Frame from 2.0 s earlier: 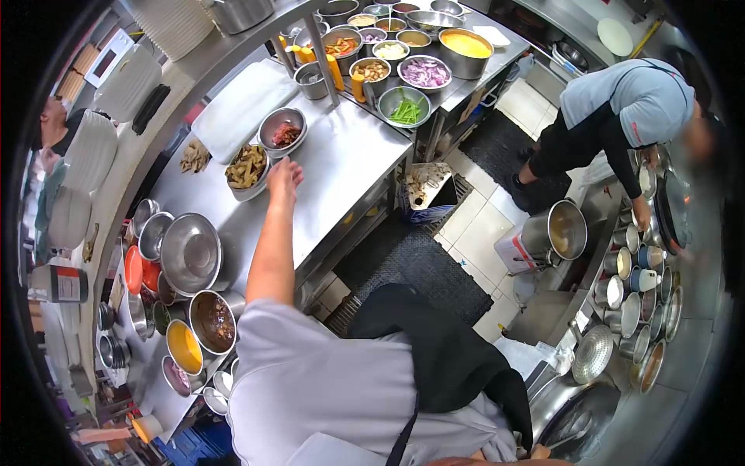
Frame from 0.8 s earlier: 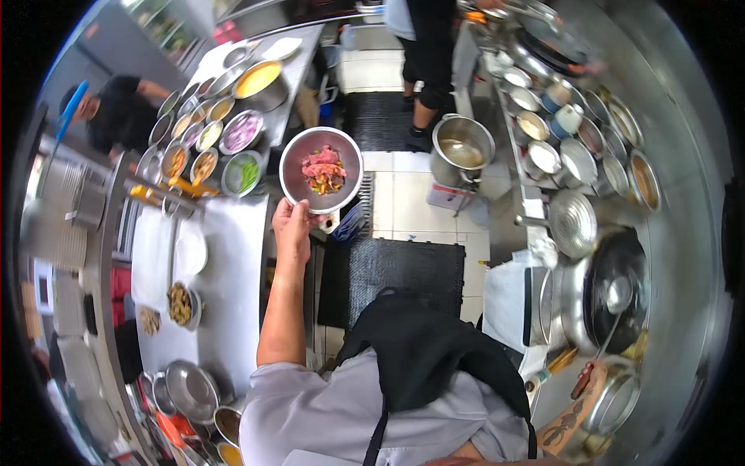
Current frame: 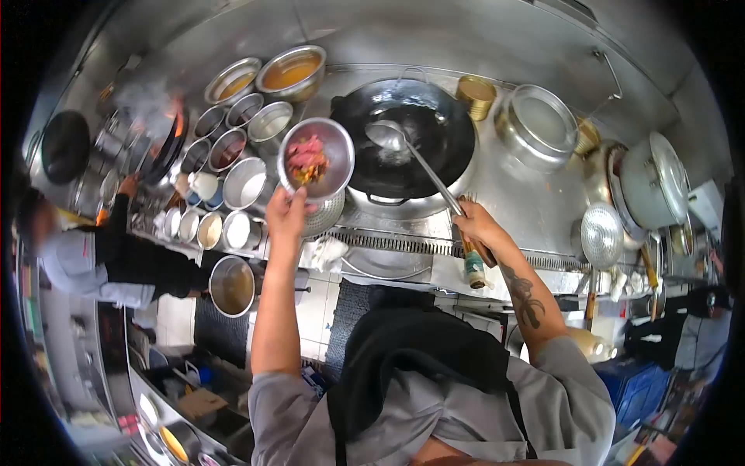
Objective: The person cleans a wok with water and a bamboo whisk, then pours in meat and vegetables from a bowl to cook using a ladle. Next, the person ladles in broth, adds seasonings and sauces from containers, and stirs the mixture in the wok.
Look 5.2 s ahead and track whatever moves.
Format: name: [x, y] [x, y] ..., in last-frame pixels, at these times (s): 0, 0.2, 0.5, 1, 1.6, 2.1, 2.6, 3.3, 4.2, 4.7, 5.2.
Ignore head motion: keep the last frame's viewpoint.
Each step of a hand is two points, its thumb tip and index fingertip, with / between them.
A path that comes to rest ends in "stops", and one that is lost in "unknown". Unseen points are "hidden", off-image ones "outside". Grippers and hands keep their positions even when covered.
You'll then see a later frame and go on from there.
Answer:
small steel bowl: [315, 160] [354, 120] [385, 113] [388, 114] [364, 114] [228, 257] [256, 453] outside hidden hidden hidden
long steel ladle with wooden handle: [431, 175] [447, 169] [460, 171] [443, 174] [452, 179] [434, 171] [424, 191] [429, 179] [433, 174] [409, 176] [422, 178]
left hand: [303, 190]/[305, 194] [341, 144]/[338, 140] [372, 132]/[374, 131] [377, 140]/[377, 139] [358, 134]/[356, 138] [238, 284]/[237, 281] [278, 454]/[275, 450] outside [349, 296]/[342, 290] [354, 286]/[346, 277] [356, 285]/[354, 288]
right hand: [456, 221]/[455, 219] [462, 220]/[460, 222] [463, 229]/[460, 229] [455, 218]/[444, 215] [455, 228]/[455, 228] [459, 220]/[457, 209] [453, 229]/[450, 225] [454, 212]/[454, 213] [460, 216]/[457, 209] [440, 225]/[441, 211] [446, 223]/[446, 220]

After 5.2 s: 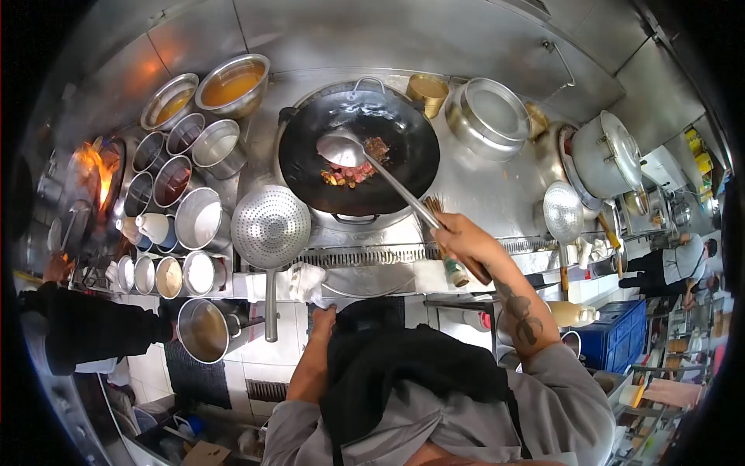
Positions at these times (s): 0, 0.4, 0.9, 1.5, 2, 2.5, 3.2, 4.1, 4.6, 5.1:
long steel ladle with wooden handle: [402, 190] [409, 196] [418, 189] [405, 191] [406, 186] [421, 177] [398, 192] [427, 169] [423, 191] [422, 180]
left hand: [334, 305]/[332, 308] [345, 318]/[337, 318] [420, 317]/[414, 306] [440, 298]/[441, 282] [448, 315]/[446, 302] [381, 220]/[376, 223] [391, 220]/[386, 210] [422, 318]/[416, 299] [429, 318]/[427, 294] [435, 311]/[436, 293]
right hand: [434, 233]/[432, 230] [439, 230]/[436, 216] [443, 227]/[441, 223] [435, 227]/[432, 210] [431, 223]/[430, 209] [441, 224]/[445, 215] [434, 238]/[429, 230] [454, 214]/[455, 203] [457, 232]/[454, 222] [446, 221]/[448, 208]

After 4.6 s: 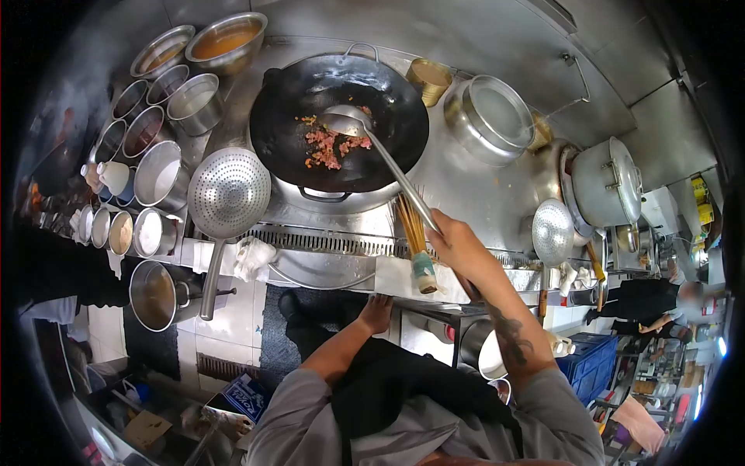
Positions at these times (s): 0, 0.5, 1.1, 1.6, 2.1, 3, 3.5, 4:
long steel ladle with wooden handle: [398, 175] [401, 164] [401, 161] [397, 161] [372, 195] [400, 168] [386, 130] [171, 86]
left hand: [388, 321]/[390, 295] [395, 315]/[399, 295] [401, 317]/[403, 301] [281, 332]/[267, 317] [250, 360]/[241, 356] [237, 350]/[231, 346] [221, 345]/[217, 345] [231, 378]/[230, 374]
right hand: [431, 230]/[430, 217] [421, 216]/[426, 201] [417, 209]/[420, 196] [420, 213]/[420, 208] [403, 249]/[403, 249] [424, 242]/[430, 229] [390, 199]/[390, 191] [179, 109]/[183, 110]

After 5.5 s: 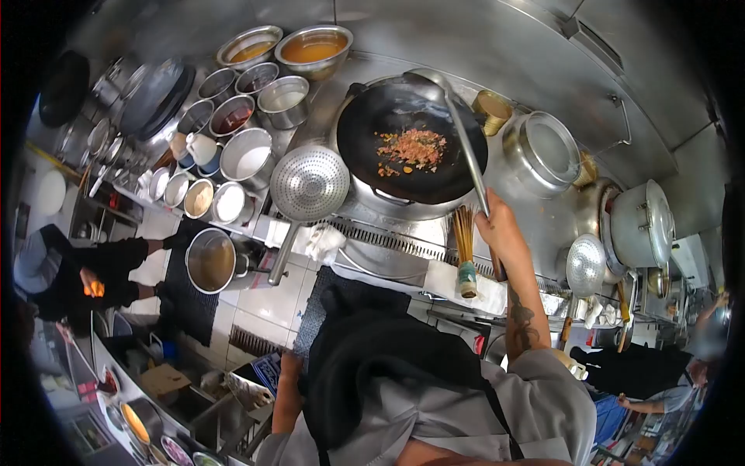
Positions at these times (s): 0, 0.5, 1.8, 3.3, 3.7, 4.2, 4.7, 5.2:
long steel ladle with wooden handle: [468, 151] [281, 217] [213, 286] [468, 188] [463, 195] [466, 185] [459, 175] [424, 176]
left hand: [300, 357]/[298, 359] [291, 381]/[295, 390] [276, 416]/[271, 414] [445, 309]/[448, 298] [449, 304]/[452, 292] [431, 220]/[430, 212] [422, 207]/[414, 210] [416, 206]/[411, 207]
right hand: [482, 210]/[483, 191] [334, 287]/[319, 268] [227, 296]/[228, 297] [473, 231]/[469, 223] [479, 241]/[475, 230] [476, 222]/[476, 222] [461, 214]/[462, 213] [421, 208]/[421, 212]

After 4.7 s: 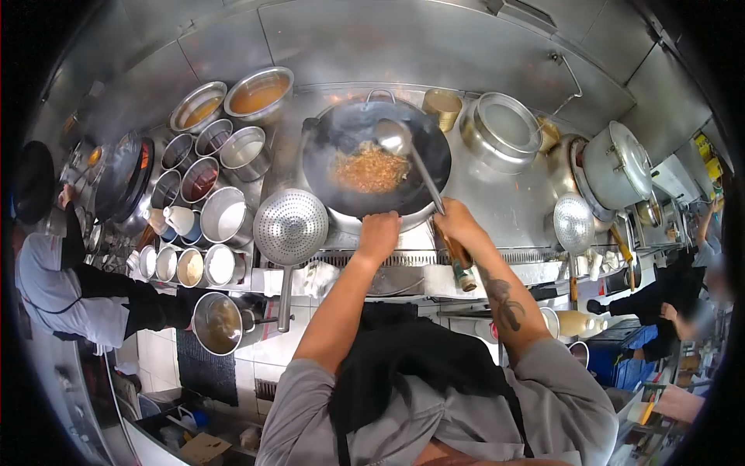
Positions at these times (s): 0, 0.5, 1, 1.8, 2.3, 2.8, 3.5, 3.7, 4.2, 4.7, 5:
long steel ladle with wooden handle: [427, 181] [394, 192] [415, 199] [438, 194] [434, 179] [346, 159] [314, 156] [301, 150] [287, 146] [246, 150] [188, 197]
small metal spoon: hidden hidden hidden hidden hidden [148, 230] [124, 280] [125, 277] [151, 266] [156, 267] [166, 272]
left hand: [401, 220]/[394, 225] [395, 222]/[391, 224] [401, 222]/[395, 224] [402, 219]/[396, 221] [282, 261]/[277, 252] [156, 246]/[152, 242] [117, 279]/[117, 278] [122, 285]/[122, 285] [145, 271]/[147, 272] [148, 271]/[149, 272] [153, 282]/[156, 283]
right hand: [438, 216]/[440, 215] [400, 222]/[401, 225] [436, 239]/[437, 233] [454, 250]/[458, 232] [441, 242]/[446, 225] [355, 229]/[360, 216] [323, 221]/[328, 210] [312, 217]/[319, 204] [299, 216]/[306, 200] [262, 229]/[270, 208] [213, 263]/[215, 246]

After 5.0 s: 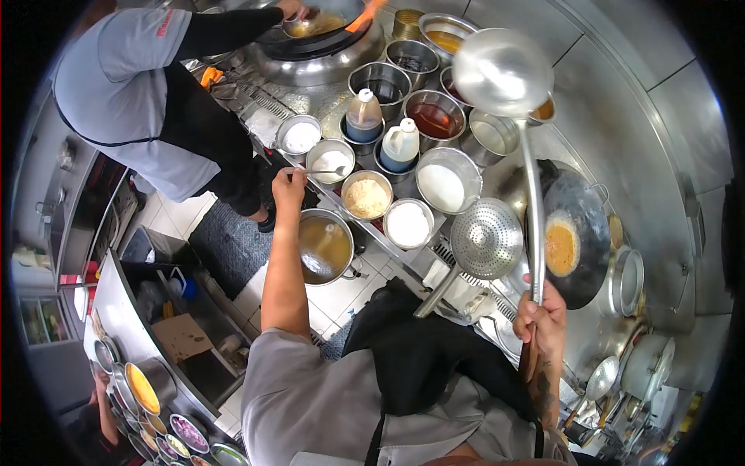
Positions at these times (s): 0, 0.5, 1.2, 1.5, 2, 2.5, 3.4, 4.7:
long steel ladle with wooden handle: [533, 198] [435, 217] [453, 195] [446, 204] [406, 221] [517, 212] [522, 253] [526, 283]
small metal spoon: [326, 171] [296, 168] [336, 160] [329, 165] [269, 149] [372, 193] [370, 201] [427, 227]
left hand: [298, 168]/[300, 170] [267, 170]/[270, 171] [326, 150]/[323, 150] [308, 156]/[304, 159] [248, 148]/[249, 154] [365, 186]/[362, 187] [357, 193]/[355, 194] [418, 221]/[415, 220]
right hand: [529, 303]/[526, 277] [463, 294]/[452, 274] [481, 278]/[465, 254] [477, 286]/[463, 265] [443, 284]/[429, 270] [532, 305]/[521, 276] [534, 337]/[524, 316] [532, 349]/[524, 333]

